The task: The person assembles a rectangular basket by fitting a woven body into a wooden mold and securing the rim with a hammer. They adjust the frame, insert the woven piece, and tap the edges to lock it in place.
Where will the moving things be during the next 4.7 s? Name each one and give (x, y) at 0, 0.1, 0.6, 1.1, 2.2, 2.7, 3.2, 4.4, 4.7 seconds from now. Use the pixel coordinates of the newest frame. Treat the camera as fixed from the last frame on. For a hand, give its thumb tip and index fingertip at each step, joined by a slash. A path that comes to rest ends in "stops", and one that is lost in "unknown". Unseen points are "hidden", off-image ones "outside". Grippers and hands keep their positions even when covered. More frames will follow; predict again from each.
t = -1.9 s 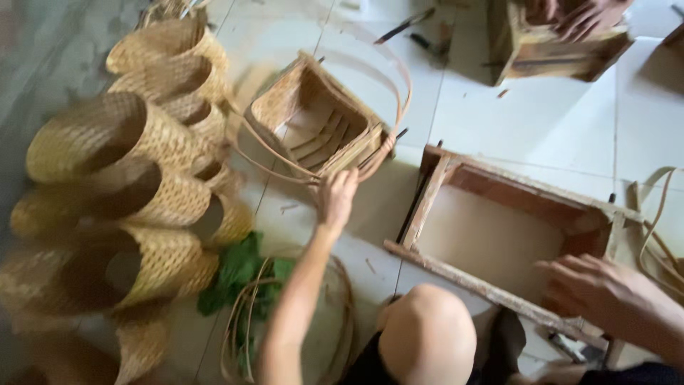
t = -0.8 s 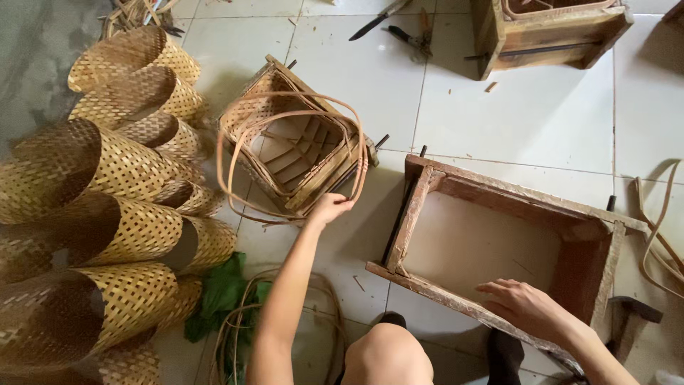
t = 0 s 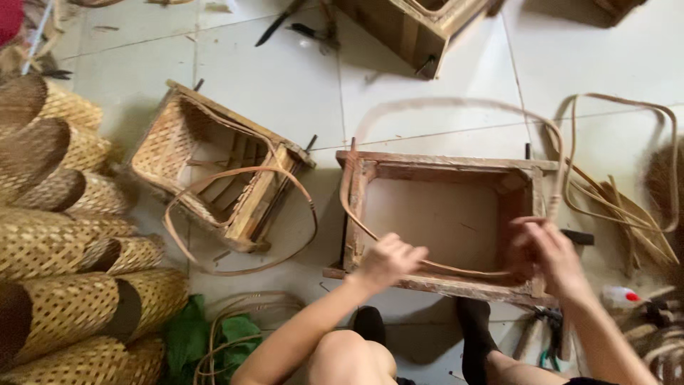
bamboo rim hoop: (451, 187) (469, 212) (452, 213) (441, 228) (441, 235) (434, 235) (435, 236) (415, 262) (414, 263)
left hand: (417, 259)/(418, 252) (400, 265)/(398, 255) (382, 292)/(372, 264) (378, 298)/(365, 279) (381, 301)/(366, 284) (376, 302)/(363, 285) (377, 301)/(361, 284) (379, 313)/(360, 299) (376, 319)/(358, 304)
right hand: (534, 229)/(518, 229) (559, 237)/(540, 238) (522, 264)/(545, 237) (515, 289)/(534, 258) (498, 295)/(505, 290) (512, 295)/(532, 259) (514, 288)/(523, 258) (495, 335)/(510, 344) (481, 298)/(510, 262)

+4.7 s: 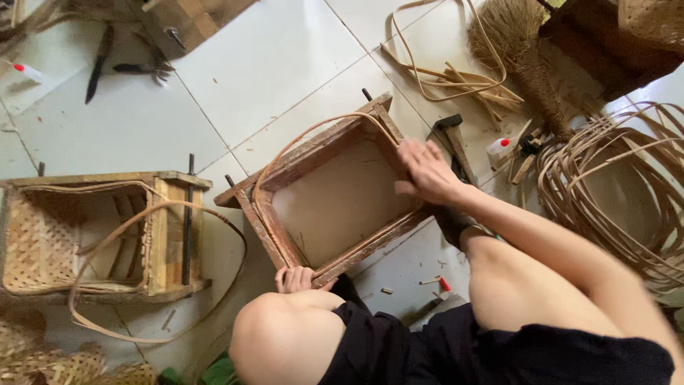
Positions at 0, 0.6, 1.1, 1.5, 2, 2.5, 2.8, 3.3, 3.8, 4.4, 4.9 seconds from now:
bamboo rim hoop: (333, 192) (333, 193) (339, 198) (342, 198) (337, 200) (338, 201) (339, 204) (339, 203) (337, 201) (336, 203) (335, 210)
left hand: (330, 257)/(309, 255) (329, 264)/(309, 261) (288, 247)/(283, 248) (260, 203)/(246, 212) (292, 176)/(288, 165) (326, 157)/(318, 157) (328, 163)/(318, 161) (329, 166)/(318, 166) (328, 153)/(319, 151) (326, 157)/(318, 156) (324, 166)/(316, 167)
right hand: (398, 187)/(402, 147) (430, 151)/(414, 140) (323, 150)/(305, 140) (330, 159)/(311, 153) (331, 165)/(315, 155) (385, 138)/(383, 104) (395, 140)/(386, 110) (398, 136)/(389, 106) (412, 148)/(403, 126) (429, 230)/(410, 213) (401, 161)/(392, 134)

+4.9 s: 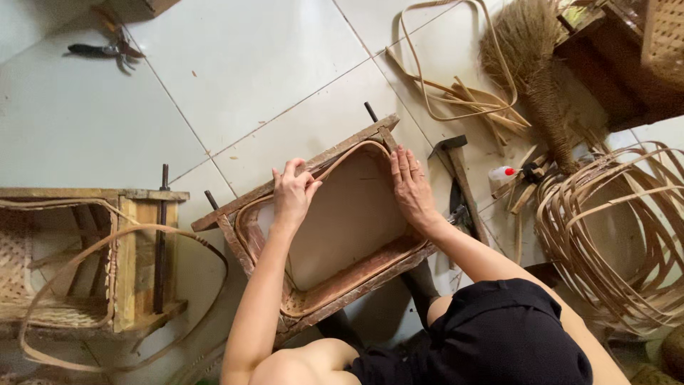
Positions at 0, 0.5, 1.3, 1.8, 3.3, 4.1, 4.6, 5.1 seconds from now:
dark wooden box mold: (326, 227) (326, 227) (339, 226) (353, 168) (316, 185) stops
bamboo rim hoop: (329, 227) (331, 225) (344, 230) hidden hidden hidden hidden hidden
bamboo rim hoop: (123, 297) (123, 297) (123, 297) (123, 297) (172, 205) (324, 159) (323, 166) (323, 174)
left hand: (321, 181)/(311, 181) (315, 171)/(300, 159) (240, 268)/(253, 257) (224, 236)/(220, 228) (285, 255)/(284, 240) (297, 260)/(278, 245) (301, 264)/(280, 254) (302, 266)/(282, 259)
right hand: (403, 179)/(396, 150) (406, 182)/(397, 152) (411, 183)/(405, 171) (464, 166)/(468, 159) (358, 204)/(344, 175) (406, 164)/(415, 132) (403, 161)/(408, 131) (407, 193)/(409, 158)

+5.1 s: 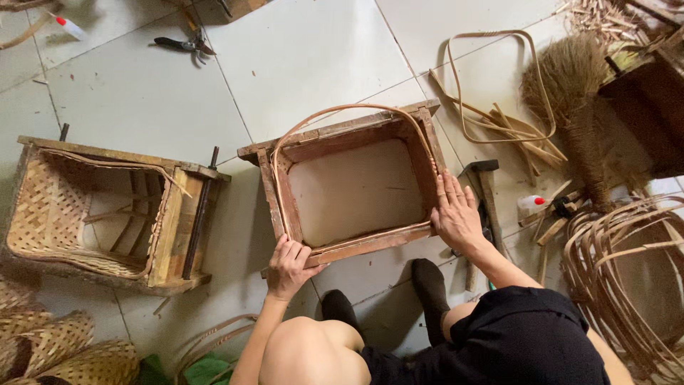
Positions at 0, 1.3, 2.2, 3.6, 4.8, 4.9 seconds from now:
bamboo rim hoop: (358, 178) (357, 226) (355, 221) (354, 230) stops
left hand: (323, 262)/(307, 252) (339, 297)/(317, 289) (336, 309)/(316, 298) (351, 186)/(344, 182) (355, 191)/(351, 185) (354, 192)/(350, 186)
right hand: (435, 210)/(441, 176) (445, 262)/(455, 252) (365, 152)/(339, 145) (411, 168)/(391, 147) (467, 260)/(457, 243) (453, 271)/(440, 252)

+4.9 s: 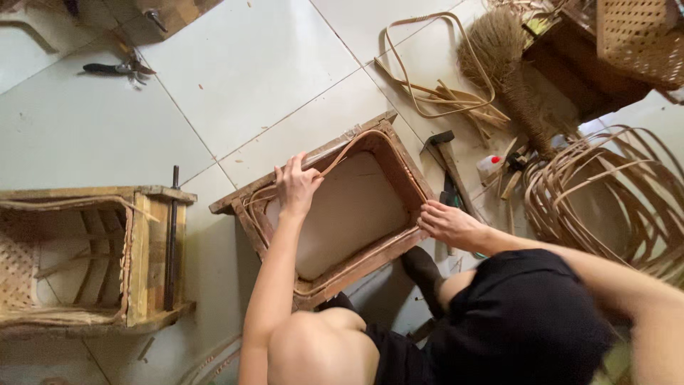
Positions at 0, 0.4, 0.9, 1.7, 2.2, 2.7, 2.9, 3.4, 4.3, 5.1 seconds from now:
bamboo rim hoop: (333, 212) (335, 219) (330, 227) (324, 233) (326, 231) (331, 227) stops
wooden-handled knife: (449, 192) (449, 192) (449, 192) (449, 192) (454, 203) (458, 144) (453, 146) (454, 145) (455, 153) (455, 151)
wooden-handled hammer: (451, 169) (451, 169) (451, 169) (490, 154) (452, 106) stops
left hand: (324, 178)/(319, 173) (317, 186)/(301, 156) (319, 186)/(291, 168) (318, 186)/(292, 172) (319, 186)/(291, 172) (323, 181)/(297, 169) stops
right hand: (431, 231)/(415, 217) (378, 257)/(376, 247) (345, 283)/(351, 274) (458, 188)/(457, 173) (437, 186)/(440, 186) (410, 172)/(397, 163) (411, 170)/(400, 162) (408, 168)/(405, 161) (411, 171)/(410, 164) (408, 171)/(410, 164)

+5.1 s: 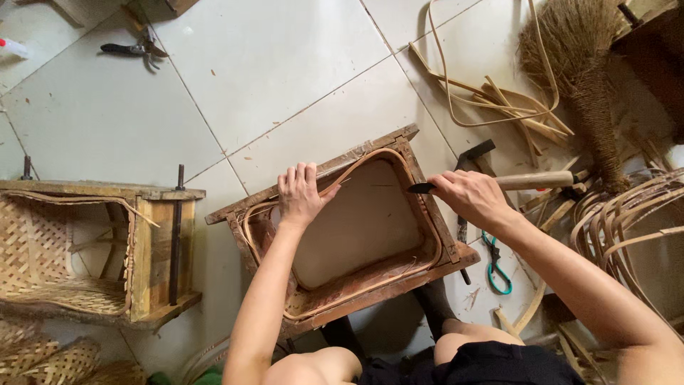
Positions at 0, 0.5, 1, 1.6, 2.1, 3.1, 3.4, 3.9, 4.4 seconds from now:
wooden-handled knife: (492, 183) (479, 183) (496, 193) (497, 190) (495, 199) (468, 183) (480, 233) (475, 226) (475, 226)
right hand: (432, 190)/(435, 182) (453, 179)/(452, 170) (433, 209)/(415, 183) (434, 212)/(412, 188) (432, 203)/(415, 184) (443, 162)/(440, 173) (459, 195)/(465, 197) (423, 271)/(416, 247) (433, 281)/(424, 261)

